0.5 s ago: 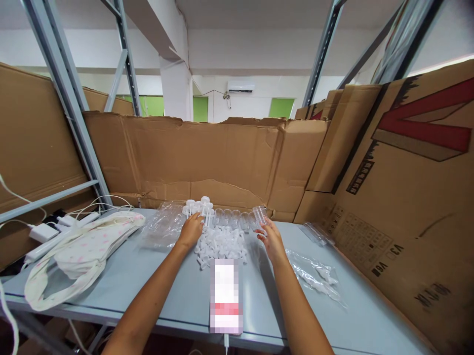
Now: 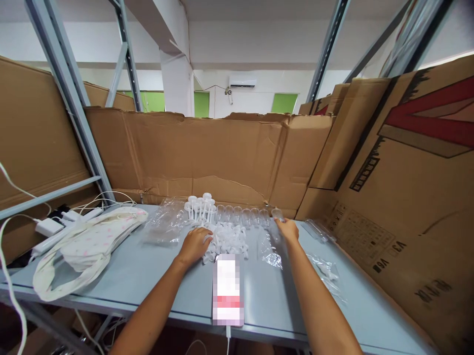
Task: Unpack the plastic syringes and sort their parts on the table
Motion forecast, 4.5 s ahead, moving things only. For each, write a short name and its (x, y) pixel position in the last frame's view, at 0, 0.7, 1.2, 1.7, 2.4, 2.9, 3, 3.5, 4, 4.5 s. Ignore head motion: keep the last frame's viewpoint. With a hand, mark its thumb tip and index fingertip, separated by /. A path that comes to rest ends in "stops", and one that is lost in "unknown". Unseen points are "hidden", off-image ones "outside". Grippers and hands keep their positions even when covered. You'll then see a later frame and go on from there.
clear plastic bag with small white parts: (311, 264) (311, 264) (305, 263) (299, 262) (277, 233) (258, 220) (254, 216) (250, 200) (247, 204) (248, 213)
left hand: (211, 238)/(213, 236) (211, 239)/(214, 237) (210, 238)/(214, 236) (211, 237)/(215, 236) (229, 241)/(235, 239) (223, 211)/(228, 207) (222, 208)/(228, 205) (234, 192)/(246, 190) (213, 209)/(214, 206) (213, 219)/(215, 216)

